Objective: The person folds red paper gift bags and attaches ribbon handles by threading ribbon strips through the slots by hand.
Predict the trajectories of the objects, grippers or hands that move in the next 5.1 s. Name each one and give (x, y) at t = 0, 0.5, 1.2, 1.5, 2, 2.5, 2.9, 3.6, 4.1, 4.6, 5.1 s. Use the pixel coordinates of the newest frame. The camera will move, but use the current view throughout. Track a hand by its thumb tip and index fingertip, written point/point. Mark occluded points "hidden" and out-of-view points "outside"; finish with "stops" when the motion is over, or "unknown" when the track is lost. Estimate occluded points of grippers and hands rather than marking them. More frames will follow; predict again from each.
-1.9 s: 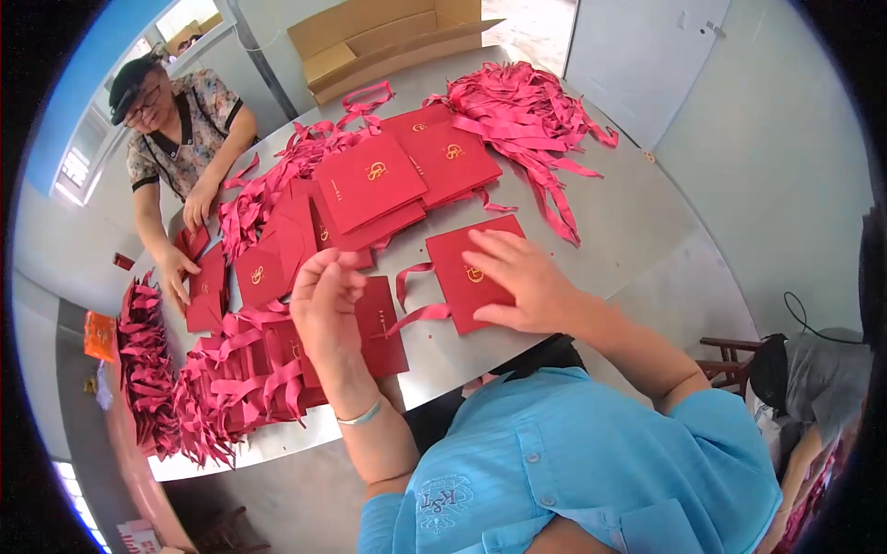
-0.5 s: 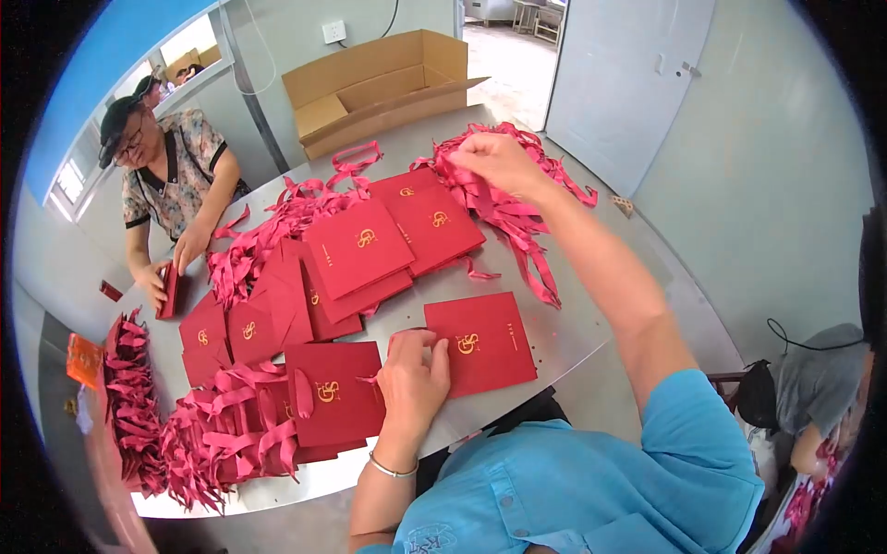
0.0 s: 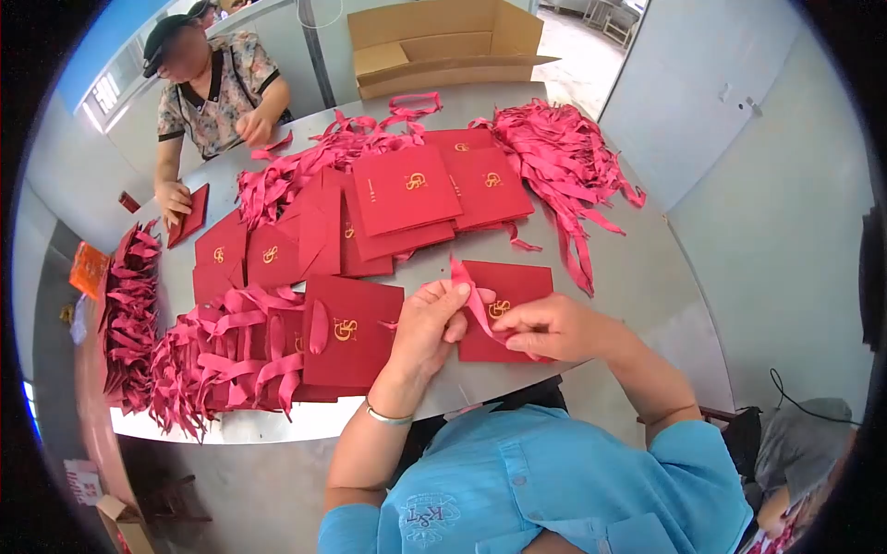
red paper gift bag with gold logo: (506, 310) (506, 310) (507, 311) (507, 314) (491, 370) (493, 381) (493, 382) (494, 391) (498, 393) stops
pink ribbon strip: (484, 317) (531, 306) (563, 314) (562, 326) (571, 361) (561, 353) (558, 352) (584, 314) (587, 319) stops
left hand: (463, 283)/(476, 293) (450, 277)/(462, 285) (471, 303)/(453, 301) (474, 313)/(457, 311) (473, 328)/(468, 319) (480, 340)/(480, 332) (485, 338)/(489, 326) (484, 351)/(496, 339) (493, 356)/(502, 343) stops
right hand: (513, 345)/(495, 332) (580, 322)/(567, 308) (539, 246)/(535, 237) (521, 273)/(522, 267) (532, 327)/(532, 322) (512, 320)/(511, 313) (508, 321)/(505, 315) (508, 332)/(505, 321) (508, 330)/(508, 323) (512, 332)/(513, 325) (508, 334)/(505, 327)

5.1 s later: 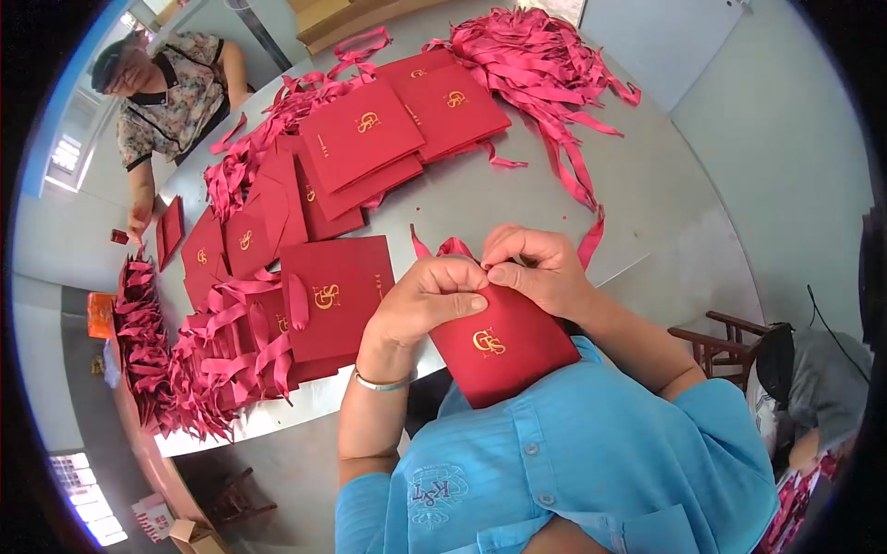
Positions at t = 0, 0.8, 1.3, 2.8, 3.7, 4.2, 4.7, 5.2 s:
left hand: (479, 305)/(488, 288) (484, 299)/(484, 290) (483, 304)/(488, 291) (478, 296)/(484, 283) stops

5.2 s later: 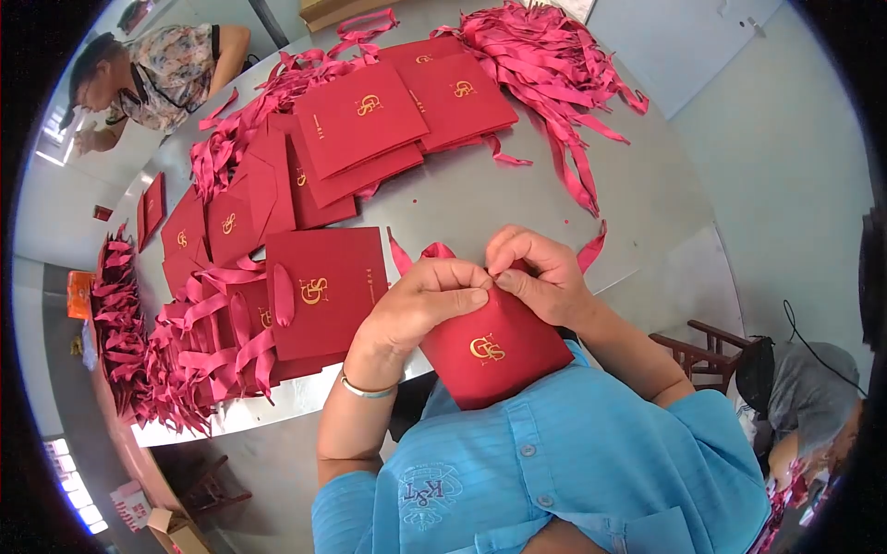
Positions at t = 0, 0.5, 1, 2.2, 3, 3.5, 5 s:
pink ribbon strip: (588, 255) (594, 251) (535, 280) (583, 249) (502, 274) (550, 297) (533, 278)
right hand: (495, 279)/(496, 271) (500, 272)/(499, 265) (511, 278)/(509, 272) (506, 285)/(507, 288) (496, 266)/(492, 249) (496, 269)/(473, 264) (546, 223)/(546, 216)

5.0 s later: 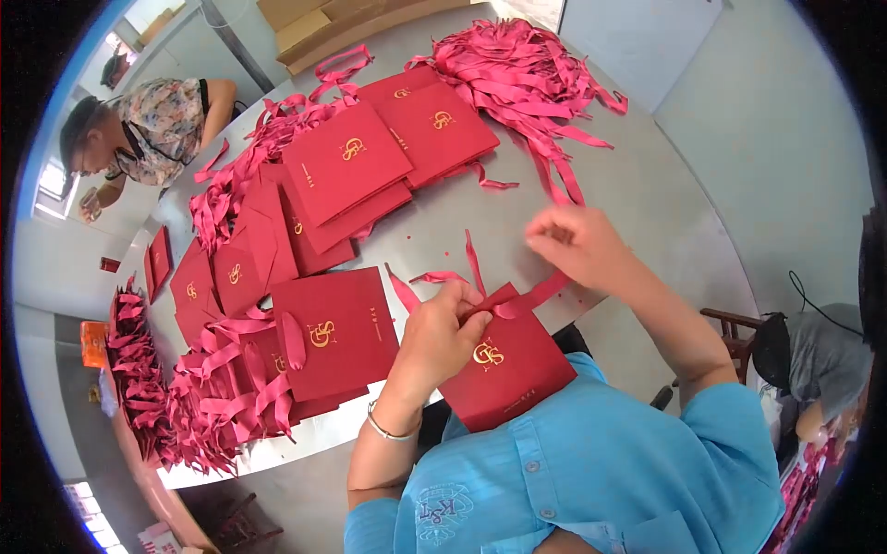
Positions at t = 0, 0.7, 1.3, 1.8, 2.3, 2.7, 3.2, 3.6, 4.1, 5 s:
left hand: (482, 315)/(477, 305) (496, 314)/(490, 297) (494, 317)/(491, 291) (494, 316)/(489, 291) (494, 317)/(488, 290) (494, 318)/(488, 291) (494, 317)/(489, 290) (498, 316)/(497, 283) (497, 318)/(494, 288) (496, 311)/(493, 292)
right hand: (535, 244)/(535, 237) (453, 269)/(456, 259) (463, 243)/(463, 231) (502, 230)/(491, 225) (477, 225)/(476, 224) (461, 225)/(460, 224) (493, 238)/(486, 226) (466, 245)/(460, 236) (458, 251)/(452, 242) (530, 313)/(532, 293)

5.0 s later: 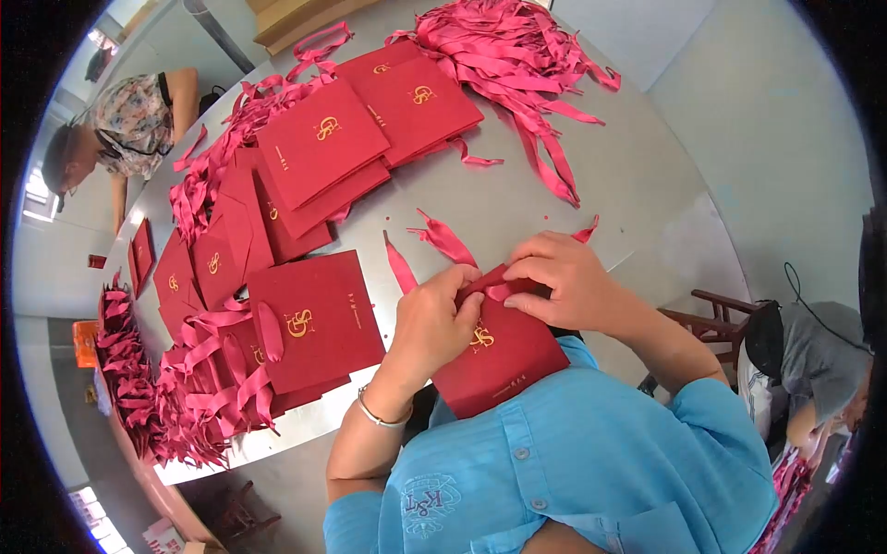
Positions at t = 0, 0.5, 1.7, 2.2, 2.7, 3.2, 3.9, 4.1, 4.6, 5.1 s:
red paper gift bag with gold logo: (495, 345) (495, 348) (494, 349) (494, 352) (502, 361) (491, 346) (476, 351) stops
pink ribbon strip: (504, 289) (517, 272) (537, 276) (519, 266) (437, 325) (494, 272) (466, 280) (462, 283) (474, 287) (466, 289)
left hand: (479, 296)/(475, 276) (477, 297)/(472, 279) (477, 295)/(478, 276) (489, 301)/(481, 283) (492, 293)/(481, 265) (459, 297)/(467, 274) (401, 321)/(413, 297) (402, 337)/(413, 307) (425, 339)/(431, 322) (424, 351)/(428, 329)
right hand: (515, 299)/(517, 278) (502, 286)/(502, 283) (574, 283)/(561, 266) (545, 221)/(522, 197) (451, 304)/(407, 300) (526, 211)/(504, 200) (472, 284)/(460, 279) (470, 286)/(457, 281) (471, 293)/(461, 285) (460, 294)/(449, 289)

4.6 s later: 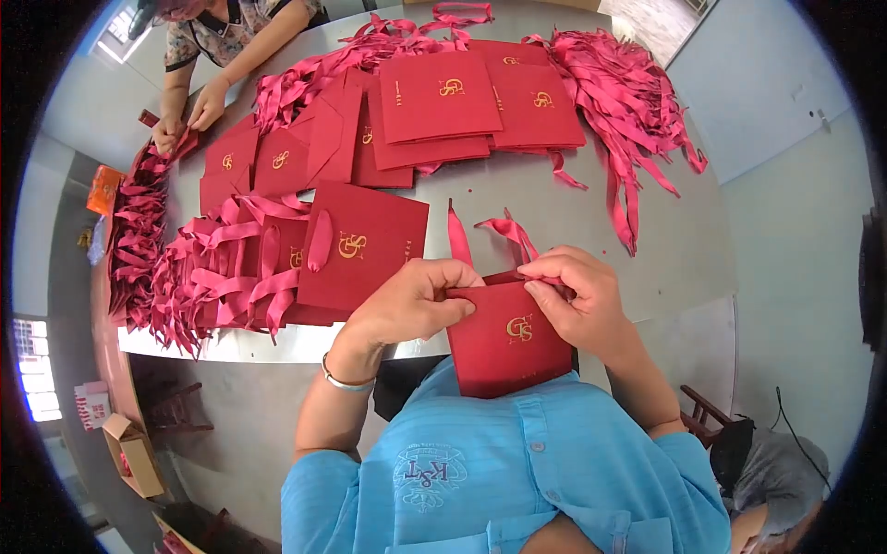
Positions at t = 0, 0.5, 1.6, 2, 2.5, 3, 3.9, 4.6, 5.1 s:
red paper gift bag with gold logo: (510, 337) (512, 336) (510, 344) (510, 342) (511, 342) (501, 342) (508, 350) (522, 355) (519, 359)
pink ribbon strip: (539, 278) (530, 278) (527, 287) (532, 283) (527, 283) (536, 260) (561, 273) (511, 295) (499, 309)
right hand: (533, 283)/(531, 272) (521, 280)/(517, 271) (519, 286)/(516, 280) (524, 286)/(523, 276) (521, 284)/(518, 276) (503, 301)/(497, 293) (490, 313)/(487, 306) (500, 310)/(505, 286) (492, 325)/(473, 273)

